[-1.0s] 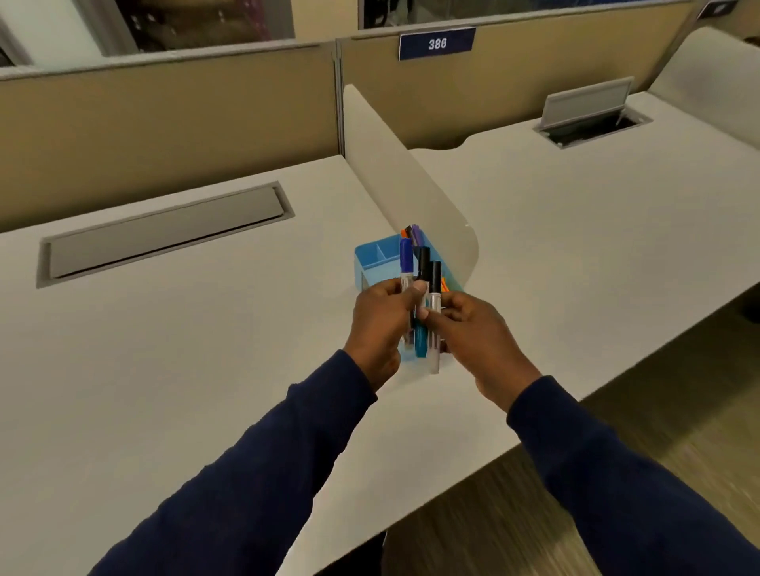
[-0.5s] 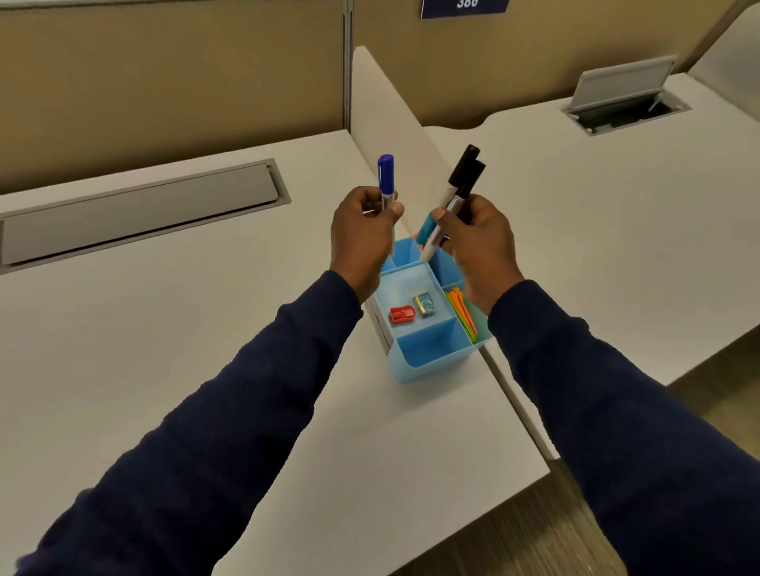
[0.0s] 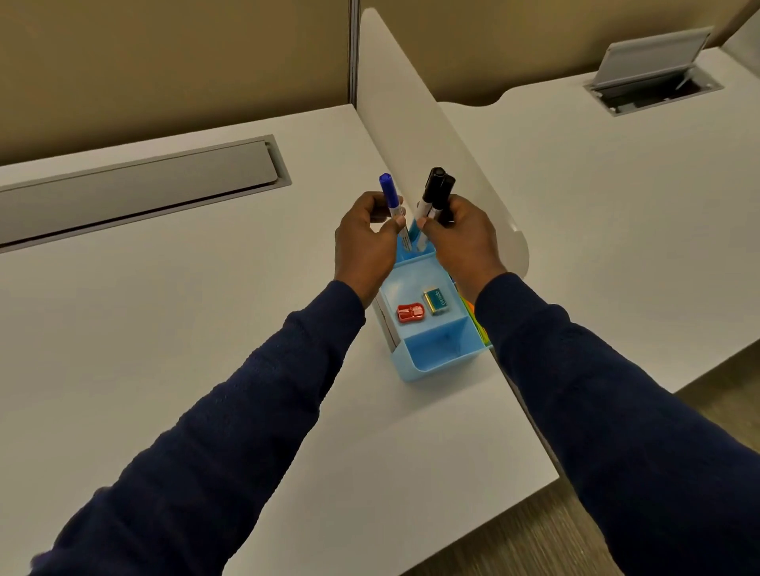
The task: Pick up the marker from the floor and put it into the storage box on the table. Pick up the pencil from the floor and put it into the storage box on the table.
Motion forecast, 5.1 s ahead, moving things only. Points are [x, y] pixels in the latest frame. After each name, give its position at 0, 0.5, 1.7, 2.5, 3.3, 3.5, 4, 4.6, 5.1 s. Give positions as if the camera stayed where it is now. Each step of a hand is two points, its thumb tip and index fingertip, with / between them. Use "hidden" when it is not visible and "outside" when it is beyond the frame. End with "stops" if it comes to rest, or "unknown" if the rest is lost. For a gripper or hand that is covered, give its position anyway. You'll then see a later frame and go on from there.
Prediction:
blue-capped marker: [395, 211] [407, 239] [409, 249] stops
pair of black-capped markers: [427, 209] [423, 235] [427, 243] stops
left hand: [399, 214]/[397, 202] [402, 239]/[400, 225] outside outside outside outside outside outside outside
right hand: [424, 214]/[426, 206] [420, 236]/[418, 222] outside outside outside outside outside outside outside

